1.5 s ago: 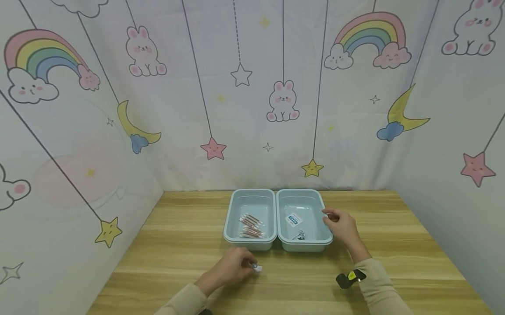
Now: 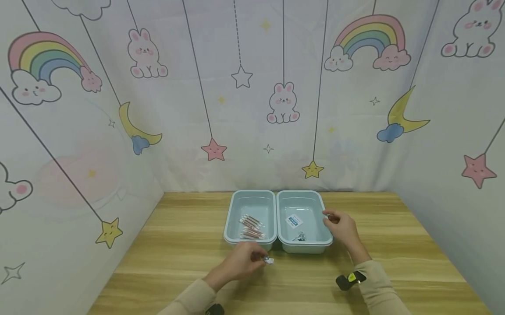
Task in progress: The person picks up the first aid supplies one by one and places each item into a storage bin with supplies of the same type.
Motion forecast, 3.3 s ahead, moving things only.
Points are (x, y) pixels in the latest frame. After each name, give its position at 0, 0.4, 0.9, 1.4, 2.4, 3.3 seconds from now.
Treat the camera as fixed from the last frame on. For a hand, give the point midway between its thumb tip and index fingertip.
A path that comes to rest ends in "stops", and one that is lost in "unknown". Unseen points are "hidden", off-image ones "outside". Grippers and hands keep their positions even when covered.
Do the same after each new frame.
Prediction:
small white and blue packet: (269, 260) (276, 254) (279, 246) (280, 239) (283, 233) (287, 226)
left hand: (262, 259) (269, 252) (271, 244) (274, 238) (278, 233) (282, 226)

